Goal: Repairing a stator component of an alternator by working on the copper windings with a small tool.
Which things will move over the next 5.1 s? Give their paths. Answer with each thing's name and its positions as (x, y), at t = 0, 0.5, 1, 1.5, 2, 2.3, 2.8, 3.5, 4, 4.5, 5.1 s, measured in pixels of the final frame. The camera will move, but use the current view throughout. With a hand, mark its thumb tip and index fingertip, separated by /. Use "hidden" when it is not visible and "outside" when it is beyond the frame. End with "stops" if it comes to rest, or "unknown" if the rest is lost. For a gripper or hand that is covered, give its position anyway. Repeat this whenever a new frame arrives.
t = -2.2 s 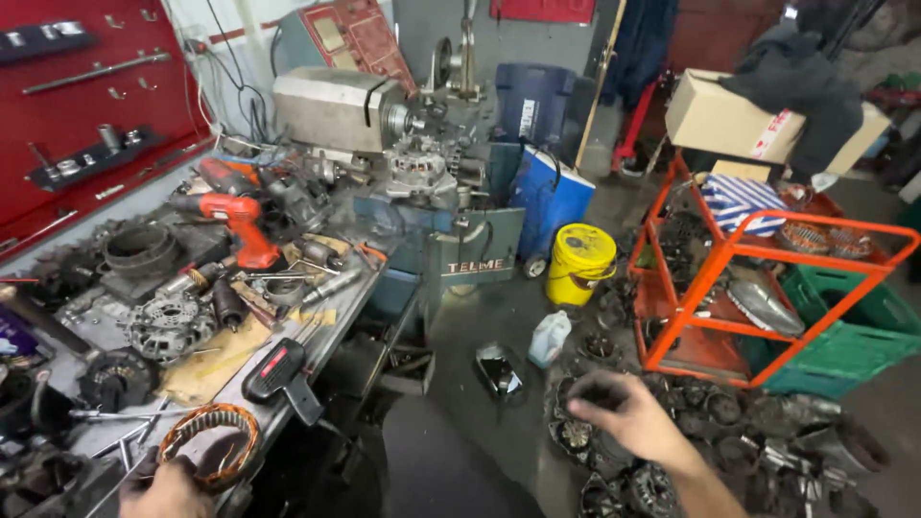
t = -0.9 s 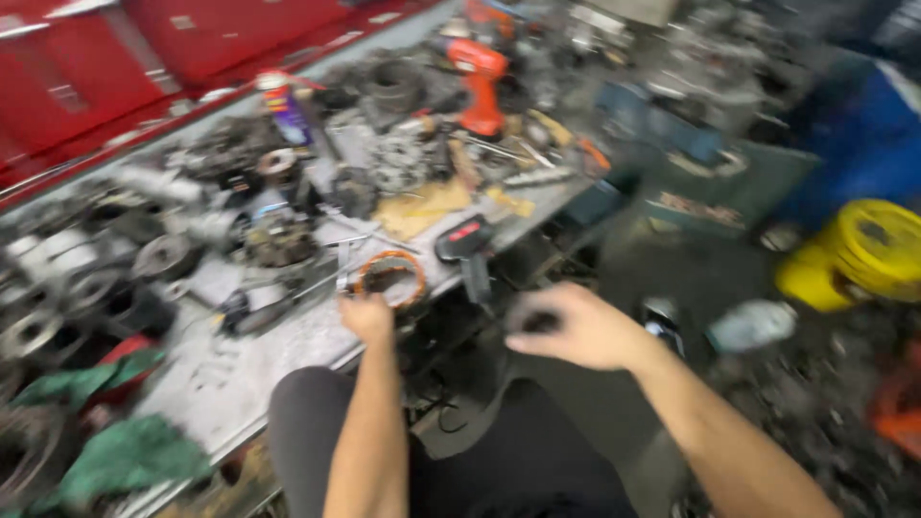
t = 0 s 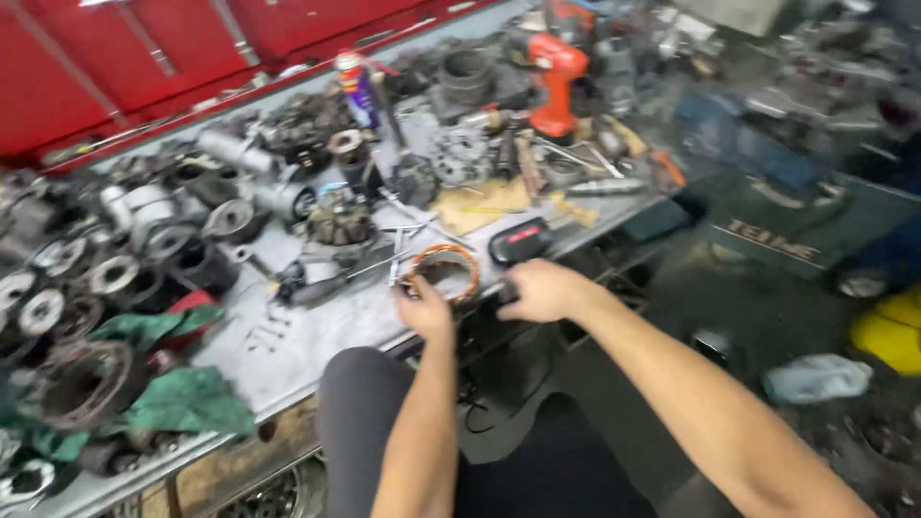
stator ring with copper windings: (443, 275) (446, 274) (452, 274) (460, 268) (591, 305) (627, 361) (635, 351) (619, 361) (611, 367) (611, 374) (630, 368)
yellow hacksaw blade: (486, 210) (486, 210) (546, 247) (624, 295) (797, 368) (808, 403) (723, 329) (694, 370) (653, 332) (651, 329) (664, 321)
left hand: (418, 275)/(404, 279) (418, 276)/(412, 268) (431, 278)/(415, 267) (441, 280)/(428, 272) (547, 284)/(550, 269) (596, 320)/(607, 294) (629, 315)/(625, 291) (646, 335)/(644, 323) (632, 336)/(637, 325) (626, 334)/(631, 329) (643, 325)/(638, 311)
right hand: (498, 310)/(510, 295) (507, 216)/(511, 214) (485, 200)/(491, 199) (657, 316)/(648, 309) (807, 411)/(804, 376) (762, 409)/(765, 366) (704, 332)/(700, 331) (687, 396)/(680, 401) (668, 342)/(677, 337) (675, 326)/(704, 340) (684, 337)/(684, 323)

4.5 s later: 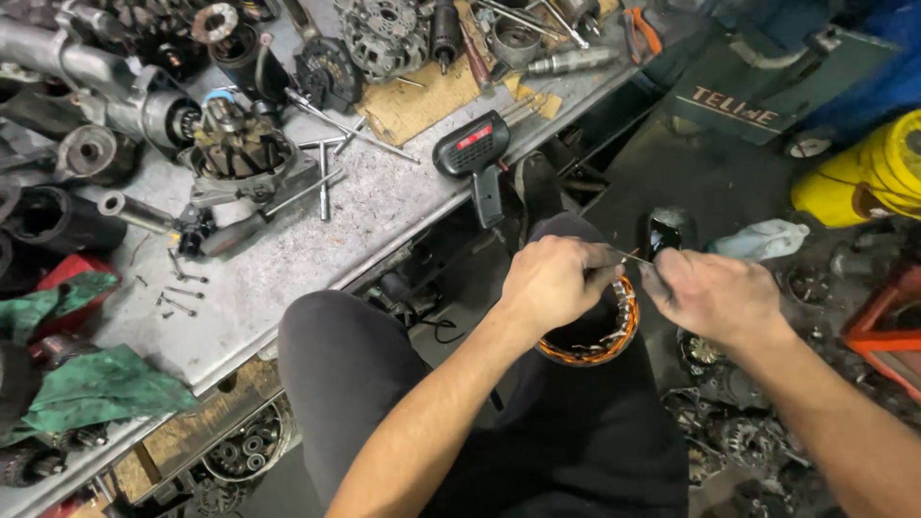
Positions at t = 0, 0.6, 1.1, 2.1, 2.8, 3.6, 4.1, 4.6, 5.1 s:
stator ring with copper windings: (590, 319) (613, 313) (624, 326) (622, 332) (609, 323) (625, 329) (629, 329) (620, 326) (632, 325)
yellow hacksaw blade: (632, 258) (650, 251) (664, 247) (752, 233) (752, 290) (651, 258) (667, 259) (665, 235) (724, 192)
left hand: (610, 273)/(613, 264) (631, 262)/(625, 244) (650, 261)/(633, 252) (644, 267)/(628, 257) (627, 278)/(619, 262) (640, 269)/(629, 274) (636, 271)/(626, 274) (637, 267)/(622, 271) (643, 267)/(627, 272)
right hand: (659, 253)/(692, 268) (673, 269)/(672, 250) (683, 275)/(711, 281) (748, 248)/(725, 265) (781, 283)/(751, 282) (676, 272)/(685, 270) (693, 266)/(722, 274) (690, 247)/(718, 262) (710, 247)/(714, 239)

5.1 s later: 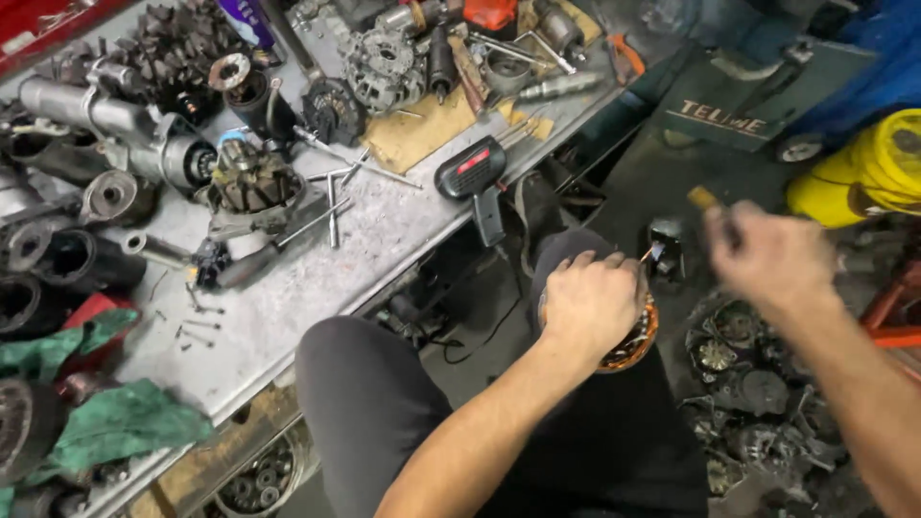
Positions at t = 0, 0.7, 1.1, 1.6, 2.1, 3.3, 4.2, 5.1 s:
stator ring with copper windings: (626, 334) (628, 347) (632, 353) (636, 357) (648, 365) (636, 356) (633, 352) (645, 372)
yellow hacksaw blade: (707, 203) (693, 238) (679, 245) (679, 275) (672, 288) (667, 278) (720, 331) (679, 304)
left hand: (633, 277)/(618, 283) (641, 290)/(625, 292) (648, 291)/(631, 293) (655, 303)/(639, 303) (670, 310)/(668, 294) (655, 302)/(647, 290) (668, 307)/(677, 290) (666, 315)/(652, 310)
right hand: (698, 256)/(702, 248) (693, 288)/(719, 289) (689, 277)/(716, 286) (690, 290)/(725, 303) (708, 296)/(725, 300) (698, 285)/(725, 297) (731, 354)/(731, 343) (717, 323)/(729, 320)

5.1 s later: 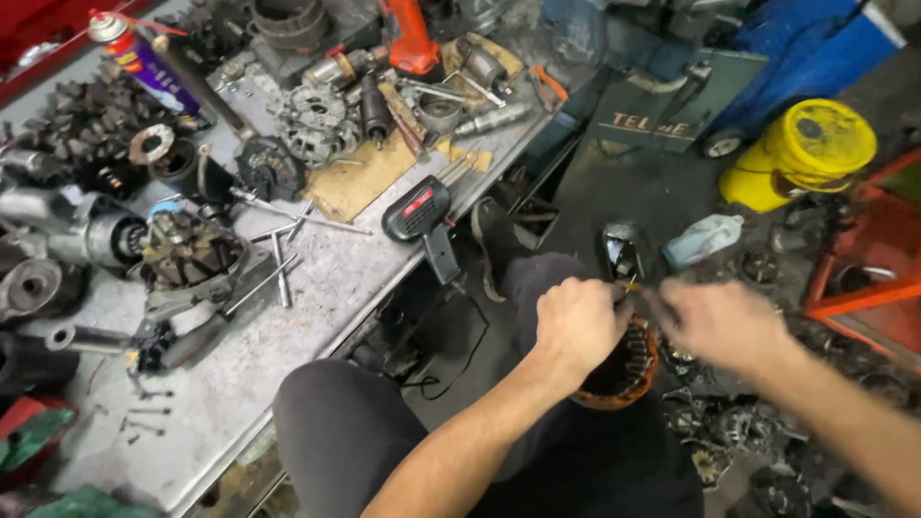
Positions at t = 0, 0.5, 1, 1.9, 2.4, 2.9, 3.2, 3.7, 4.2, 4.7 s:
stator ring with copper windings: (616, 363) (613, 360) (610, 362) (592, 350) (591, 355) (592, 356) (598, 356) (591, 363) (582, 369) (585, 368)
yellow hacksaw blade: (636, 289) (640, 271) (666, 237) (653, 271) (631, 283) (634, 270) (660, 248) (634, 278) (601, 302) (597, 299)
left hand: (623, 304)/(610, 301) (617, 306)/(610, 305) (612, 306)/(605, 307) (605, 292)/(612, 278) (606, 305)/(606, 302) (600, 309)/(603, 295) (607, 311)/(605, 298) (605, 314)/(603, 304) (606, 320)/(598, 317) (593, 315)/(591, 307)
right hand: (674, 301)/(684, 295) (667, 279)/(690, 288) (681, 283)/(690, 279) (673, 290)/(675, 279) (666, 290)/(696, 292) (661, 280)/(682, 287) (674, 292)/(676, 285) (655, 295)/(676, 305) (633, 315)/(647, 321) (626, 304)/(638, 307)

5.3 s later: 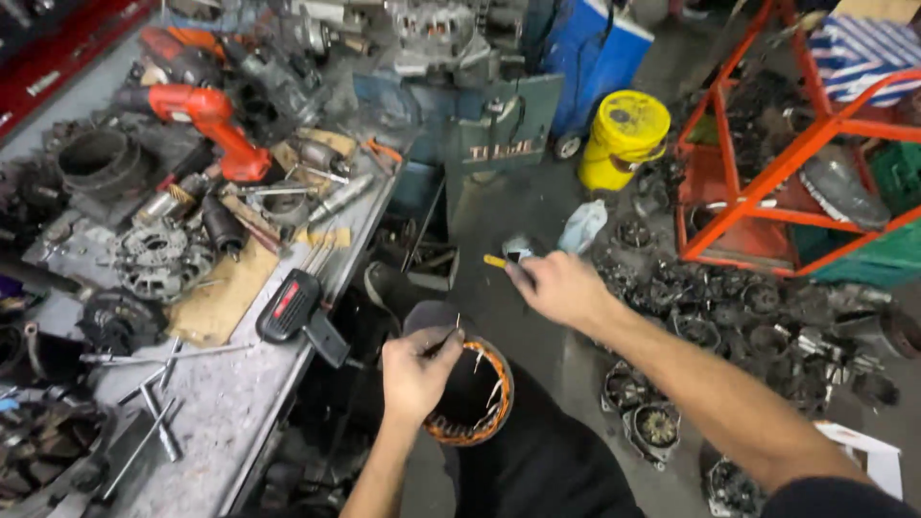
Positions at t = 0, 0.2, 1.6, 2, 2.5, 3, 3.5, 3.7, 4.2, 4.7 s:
yellow hacksaw blade: (498, 262) (494, 302) (483, 329) (476, 294) (478, 313) (480, 330) (487, 323) (477, 339) (476, 334) (471, 324)
left hand: (457, 337)/(457, 333) (453, 335)/(462, 321) (458, 351)/(457, 338) (457, 354)/(455, 342) (462, 359)/(457, 345) (467, 354)/(459, 341) (469, 354)/(461, 342) (471, 357)/(462, 343) (461, 355)/(459, 341) (458, 353)/(456, 339)
right hand: (509, 278)/(527, 287) (510, 308)/(521, 313) (503, 307)/(511, 302) (494, 298)/(505, 293) (489, 308)/(500, 301) (493, 321)/(499, 310) (497, 316)/(506, 303) (497, 317)/(506, 309) (482, 313)/(500, 306) (480, 308)/(498, 301)

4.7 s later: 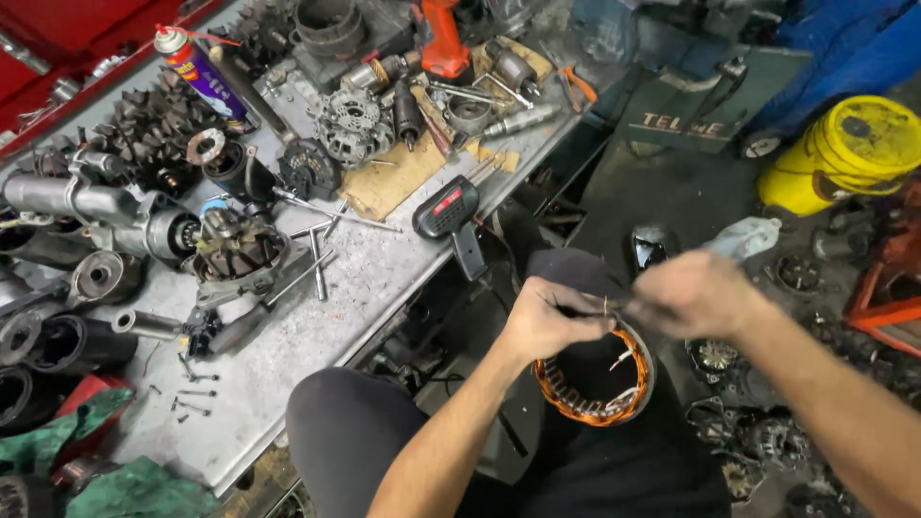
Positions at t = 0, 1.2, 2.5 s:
stator ring with copper windings: (593, 371) (591, 373) (557, 365)
yellow hacksaw blade: (617, 307) (629, 276) (433, 132)
left hand: (604, 330)/(606, 315) (599, 328)/(598, 316) (528, 358)/(545, 309)
right hand: (635, 295)/(659, 296) (656, 297)/(672, 293) (425, 159)/(415, 118)

